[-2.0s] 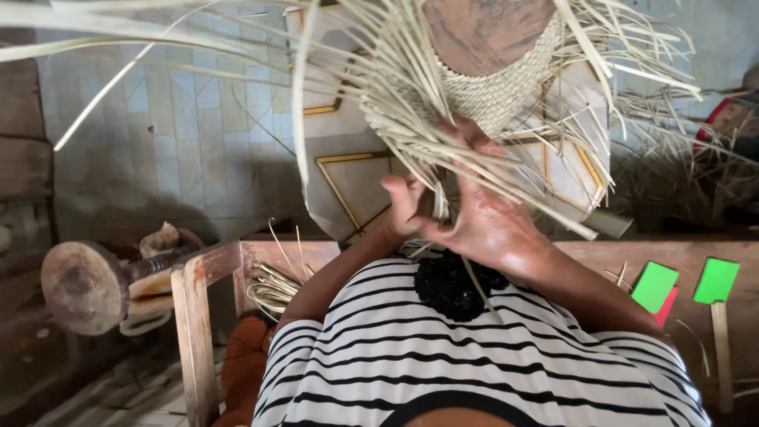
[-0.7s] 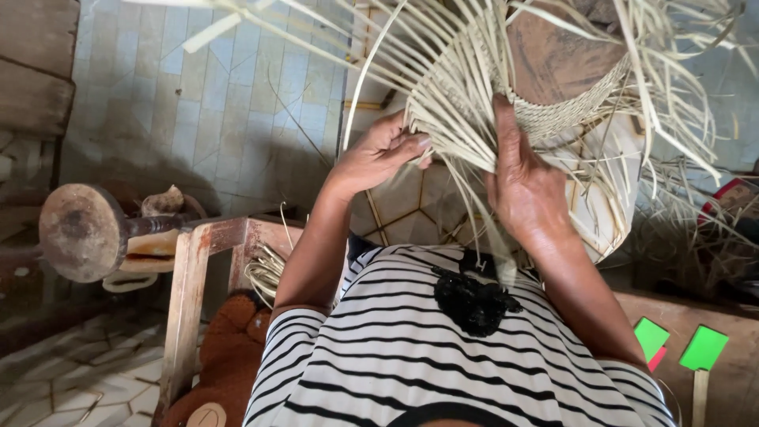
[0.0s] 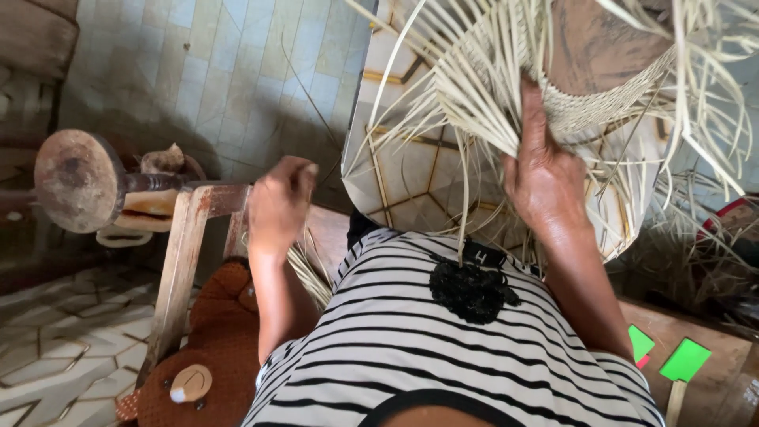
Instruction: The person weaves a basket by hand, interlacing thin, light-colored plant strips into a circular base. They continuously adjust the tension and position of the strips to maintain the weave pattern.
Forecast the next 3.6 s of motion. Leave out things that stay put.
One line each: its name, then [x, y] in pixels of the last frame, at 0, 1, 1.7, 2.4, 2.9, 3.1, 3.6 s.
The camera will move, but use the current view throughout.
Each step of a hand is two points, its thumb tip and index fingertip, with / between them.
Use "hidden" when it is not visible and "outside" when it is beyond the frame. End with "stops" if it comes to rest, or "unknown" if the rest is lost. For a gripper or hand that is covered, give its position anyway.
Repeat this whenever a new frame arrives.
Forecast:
woven straw basket on wooden mold: [563, 77] [585, 47] [574, 41] [566, 44] [565, 27] [561, 30] [551, 35]
left hand: [312, 172]/[317, 172] [479, 106]/[476, 81] [491, 136]/[463, 96] [484, 140]/[464, 101] [478, 5]/outside outside [459, 4]/outside
right hand: [509, 145]/[526, 74] [465, 178]/[497, 124] [607, 39]/[621, 35] [624, 49]/[659, 23] [572, 15]/outside outside [535, 52]/[556, 11]

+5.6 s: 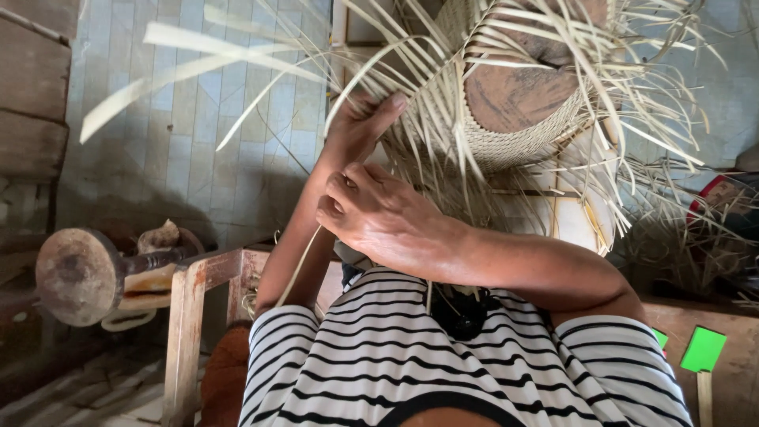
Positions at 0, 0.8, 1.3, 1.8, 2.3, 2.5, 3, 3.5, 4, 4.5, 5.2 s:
woven straw basket on wooden mold: [504, 89] [485, 83] [469, 70] [462, 73] [477, 67] [472, 74] [480, 67] [477, 51] [469, 54] [461, 68] [460, 52]
left hand: [407, 101]/[403, 115] [364, 142]/[364, 133] [335, 141]/[342, 137] [213, 196]/[231, 197] [344, 124]/[346, 116] [352, 128]/[358, 119] [350, 118]/[349, 130] [355, 118]/[365, 112] [350, 115]/[359, 115] [353, 116]/[356, 115] [356, 112]/[360, 103]
right hand: [329, 203]/[338, 207] [311, 222]/[308, 221] [370, 118]/[371, 112] [360, 105]/[364, 119] [367, 112]/[367, 116] [387, 83]/[387, 90] [504, 25]/[496, 14] [463, 116]/[413, 81] [368, 94]/[336, 99] [400, 129]/[346, 43] [438, 92]/[408, 3]

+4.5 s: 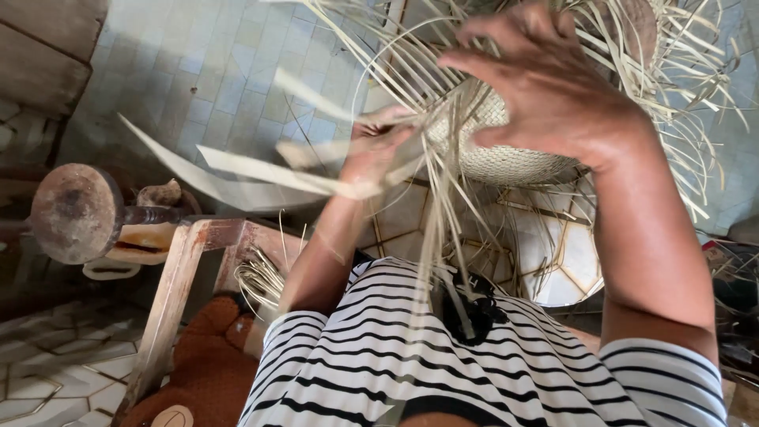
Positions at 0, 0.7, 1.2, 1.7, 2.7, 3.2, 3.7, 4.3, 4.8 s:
woven straw basket on wooden mold: [540, 101] [538, 85] [552, 88] [536, 93] [529, 92] [531, 96] [541, 86] [547, 89] [549, 85]
left hand: [416, 123]/[418, 123] [418, 121]/[424, 113] [423, 122]/[427, 119] [417, 119]/[421, 105] [411, 118]/[415, 92] [410, 123]/[410, 106] [417, 124]/[414, 108] [425, 117]/[419, 110] [422, 115]/[416, 118]
right hand: [470, 146]/[442, 54] [504, 118]/[506, 30] [493, 126]/[434, 113] [421, 93]/outside [406, 94]/[441, 99] [408, 106]/[420, 114] [407, 94]/[408, 107] [415, 105]/[407, 92] [410, 101]/[406, 90]

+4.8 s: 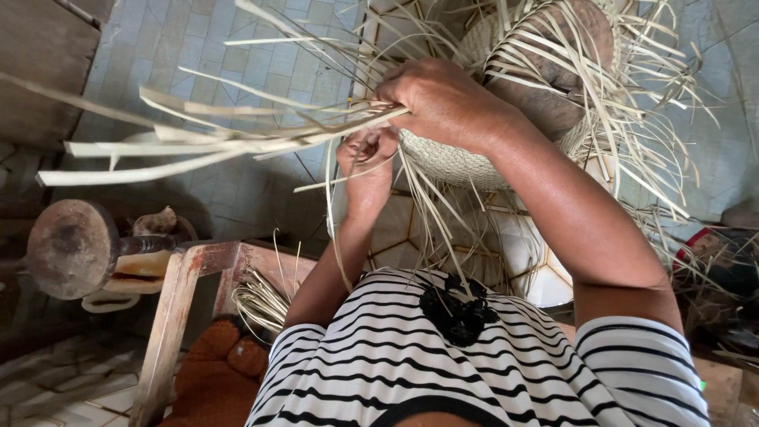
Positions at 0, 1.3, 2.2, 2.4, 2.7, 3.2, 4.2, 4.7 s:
left hand: [396, 131]/[391, 134] [396, 143]/[388, 127] [381, 136]/[394, 130] [401, 134]/[394, 131] [402, 123]/[396, 138] [369, 135]/[376, 131] [390, 130]/[407, 114] [408, 116]/[410, 104]
right hand: [383, 119]/[379, 109] [400, 128]/[396, 123] [408, 130]/[395, 117] [430, 140]/[405, 139] [369, 88]/[363, 86] [402, 123]/[397, 117] [396, 110]/[389, 104] [400, 89]/[398, 102]

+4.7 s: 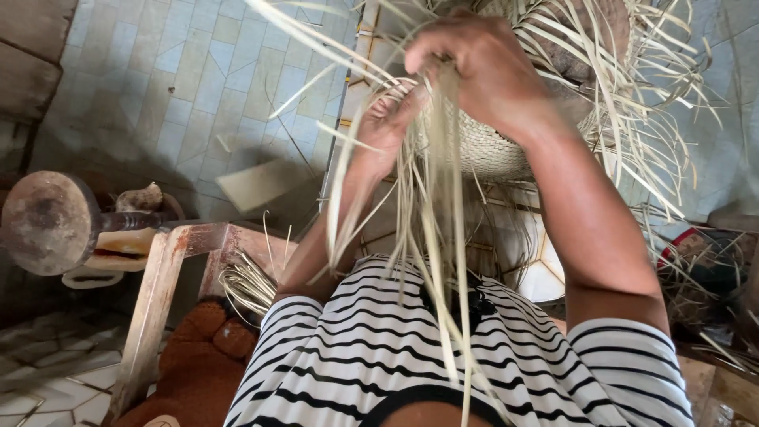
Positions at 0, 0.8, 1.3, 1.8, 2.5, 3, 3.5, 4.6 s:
woven straw basket on wooden mold: [524, 83] [511, 85] [508, 90] [509, 89] [514, 89] [515, 88] [517, 95] [512, 96]
left hand: [423, 95]/[426, 82] [424, 90]/[421, 77] [430, 87]/[424, 70] [424, 86]/[421, 89] [434, 92]/[437, 84] [445, 84]/[437, 58] [436, 87]/[433, 89] [440, 81]/[434, 71]
right hand: [420, 64]/[418, 78] [455, 105]/[411, 97] [405, 56]/[418, 60] [480, 99]/[419, 93] [447, 98]/[428, 77] [397, 49]/[408, 60] [439, 50]/[440, 57] [450, 88]/[452, 87]

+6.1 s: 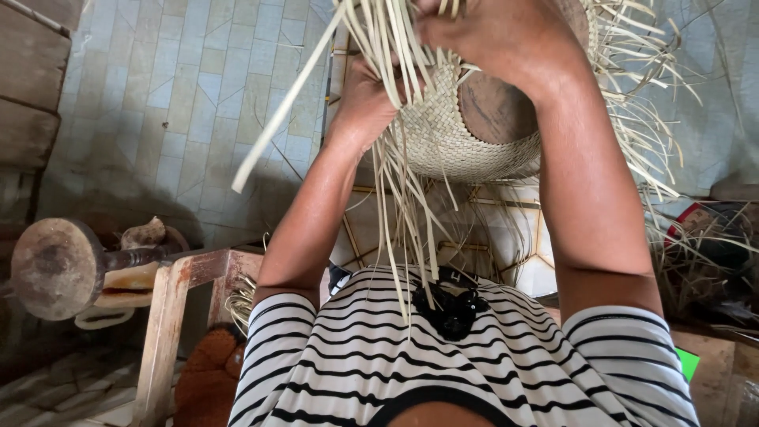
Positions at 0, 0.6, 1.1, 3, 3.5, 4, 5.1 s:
left hand: [427, 78]/[427, 68] [436, 77]/[435, 71] [436, 75]/[430, 66] [446, 62]/[443, 48] [447, 62]/[439, 65] [447, 60]/[447, 56] [465, 71]/[444, 76]
right hand: [420, 40]/[429, 30] [446, 59]/[414, 49] [434, 51]/[426, 51] unknown

